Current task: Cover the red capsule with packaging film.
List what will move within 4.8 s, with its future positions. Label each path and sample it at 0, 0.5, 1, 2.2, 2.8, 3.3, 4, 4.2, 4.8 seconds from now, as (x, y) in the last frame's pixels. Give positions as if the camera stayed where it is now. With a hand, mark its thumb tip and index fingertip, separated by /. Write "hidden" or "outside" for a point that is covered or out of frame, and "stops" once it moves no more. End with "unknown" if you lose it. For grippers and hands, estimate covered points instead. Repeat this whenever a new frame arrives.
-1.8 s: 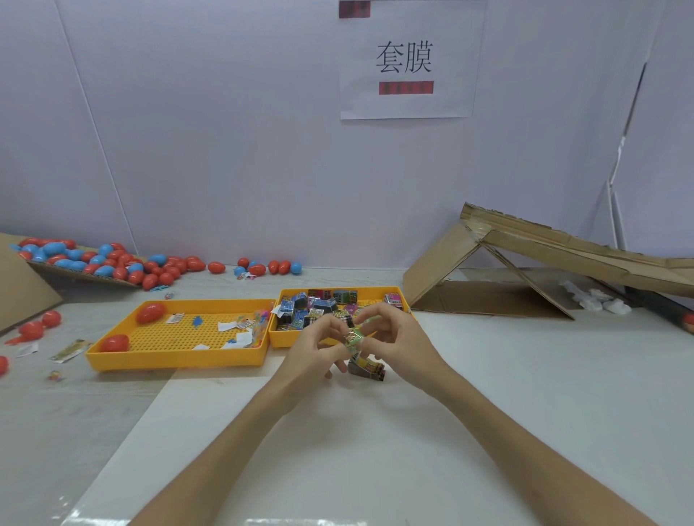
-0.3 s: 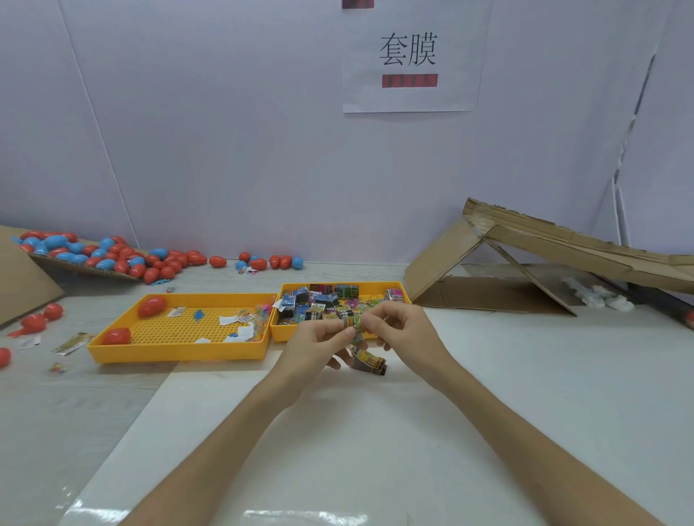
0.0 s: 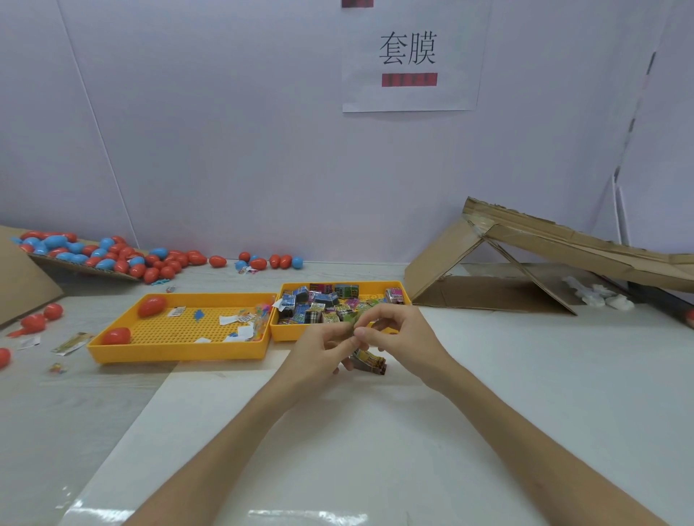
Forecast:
red plastic capsule: (116, 337) (116, 337) (116, 337) hidden hidden hidden (237, 282) (324, 286) (348, 314)
green printed film sleeve: (355, 322) (354, 322) (355, 328) (367, 317) (368, 320) (366, 323) (364, 316) (368, 314) (373, 309)
left hand: (363, 331)/(374, 335) (357, 335)/(371, 344) (345, 336)/(366, 335) (143, 333)/(143, 311) (136, 330)/(142, 327) (135, 327)/(150, 321) (228, 271)/(237, 267) (323, 286)/(323, 272) (354, 324)/(350, 298)
right hand: (355, 331)/(357, 329) (359, 319)/(366, 322) (360, 324)/(365, 325) (369, 312)/(376, 315) (368, 314)/(374, 317) (367, 317)/(371, 319) (370, 310)/(368, 315) (375, 307)/(373, 312) (378, 302)/(377, 310)

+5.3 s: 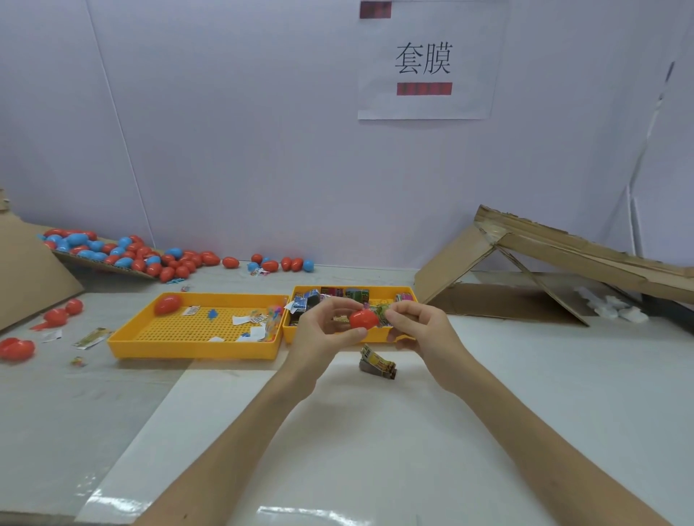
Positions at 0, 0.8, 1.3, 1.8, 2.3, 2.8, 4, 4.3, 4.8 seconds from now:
left hand: (369, 330)/(363, 307) (380, 337)/(376, 309) (378, 335)/(371, 311) (372, 335)/(368, 311) (369, 339)/(376, 313) (369, 326)/(371, 312) stops
right hand: (383, 312)/(381, 317) (384, 317)/(384, 311) (379, 317)/(380, 312) (372, 320)/(373, 304) (375, 322)/(373, 314) (375, 323)/(375, 317) (377, 321)/(377, 320) (375, 325)/(374, 323) (372, 328)/(373, 324)

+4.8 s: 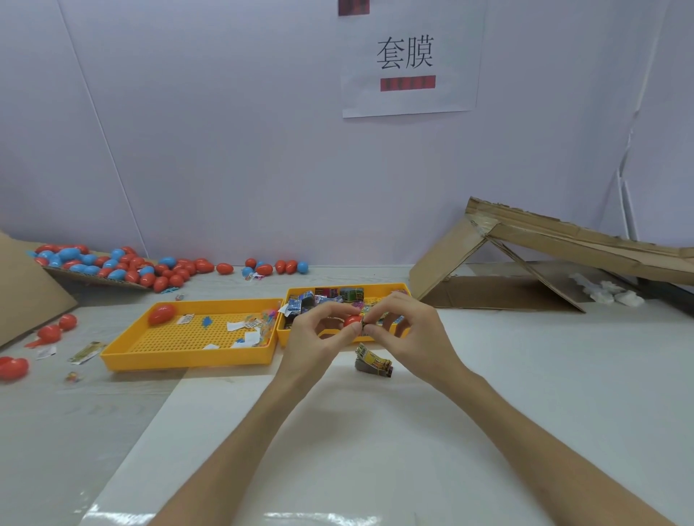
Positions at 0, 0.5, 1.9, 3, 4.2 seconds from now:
green printed film sleeve: (364, 320) (367, 321) (350, 330) (349, 328) (353, 326)
left hand: (360, 322)/(360, 311) (356, 321)/(360, 310) (339, 334)/(362, 309) (340, 329)/(364, 310) (343, 324)/(361, 304)
right hand: (365, 327)/(365, 323) (362, 331)/(362, 309) (347, 343)/(351, 320) (351, 337)/(347, 318) (355, 334)/(352, 313)

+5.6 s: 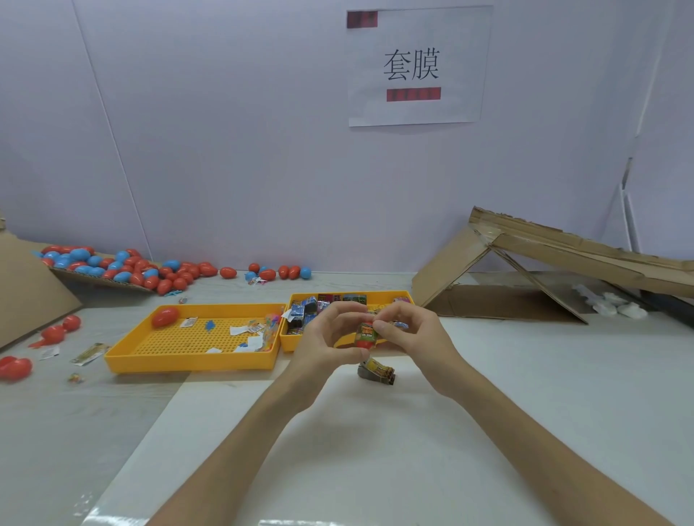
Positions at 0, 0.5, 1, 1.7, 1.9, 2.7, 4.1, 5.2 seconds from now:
red plastic capsule: (365, 335) (371, 344) (369, 344) (362, 348) (364, 350) (365, 335) (673, 247) hidden
green printed film sleeve: (365, 334) (371, 341) (369, 341) (362, 347) (364, 347) (369, 332) (672, 245) hidden
bundle of film sleeves: (376, 372) (376, 372) (376, 372) (376, 372) (376, 372) (376, 372) (376, 371) (368, 354)
left hand: (372, 355)/(367, 310) (374, 361)/(378, 322) (376, 360)/(378, 323) (365, 362)/(378, 320) (367, 363)/(380, 321) (359, 344)/(371, 316) (370, 374)/(376, 359) (228, 289)/(234, 273)
right hand: (373, 324)/(374, 325) (373, 329)/(378, 333) (376, 324)/(377, 329) (369, 339)/(368, 340) (371, 338)/(370, 341) (372, 331)/(366, 317) (408, 321)/(398, 325) (373, 359)/(373, 357)

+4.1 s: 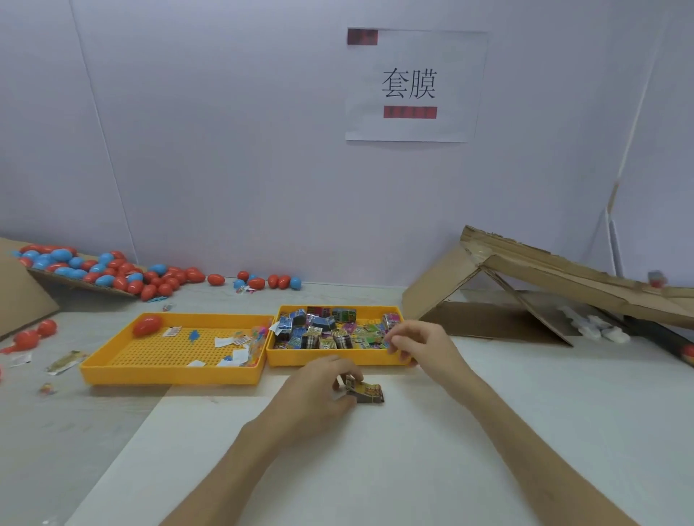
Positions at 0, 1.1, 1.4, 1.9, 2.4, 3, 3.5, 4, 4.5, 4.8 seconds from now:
bundle of film sleeves: (363, 392) (355, 374) (356, 374) (354, 378) (364, 335) (352, 352) (354, 357) (354, 362) (355, 370) (357, 380)
red plastic capsule: (147, 326) (147, 326) (152, 327) (159, 327) (303, 328) (321, 361) (325, 366) (326, 367) (329, 374) (333, 382)
left hand: (356, 393)/(363, 378) (214, 300)/(221, 284) (156, 339)/(150, 326) (161, 331)/(152, 322) (318, 334)/(332, 332) (350, 344)/(353, 356) (355, 353)/(359, 344) (359, 360)/(359, 352) (365, 365)/(366, 362) (370, 377)/(375, 381)
right hand: (397, 340)/(387, 343) (360, 378)/(361, 377) (360, 377)/(360, 376) (358, 380)/(359, 379) (371, 344)/(372, 333) (360, 351)/(356, 342) (363, 351)/(355, 345) (364, 353)/(358, 354) (366, 358)/(360, 364) (357, 354)/(350, 359)

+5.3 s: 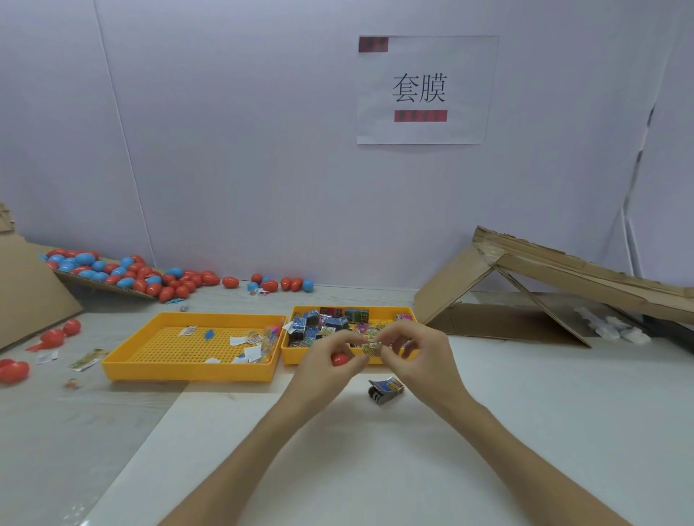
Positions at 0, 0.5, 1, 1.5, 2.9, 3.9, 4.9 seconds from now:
red plastic capsule: (340, 359) (336, 354) (332, 352) (336, 368) (344, 381) (342, 370) (338, 368)
yellow printed film sleeve: (371, 345) (371, 341) (369, 341) (371, 344) (365, 359) (366, 365) (371, 387)
left hand: (369, 353)/(373, 343) (365, 343)/(368, 346) (363, 340)/(365, 347) (362, 341)/(366, 347) (365, 358)/(369, 363) (357, 354)/(361, 363) (352, 352)/(359, 362)
right hand: (379, 347)/(374, 345) (373, 346)/(377, 349) (374, 339)/(375, 347) (375, 340)/(372, 346) (372, 350)/(362, 343) (367, 346)/(367, 363) (365, 375)/(373, 375)

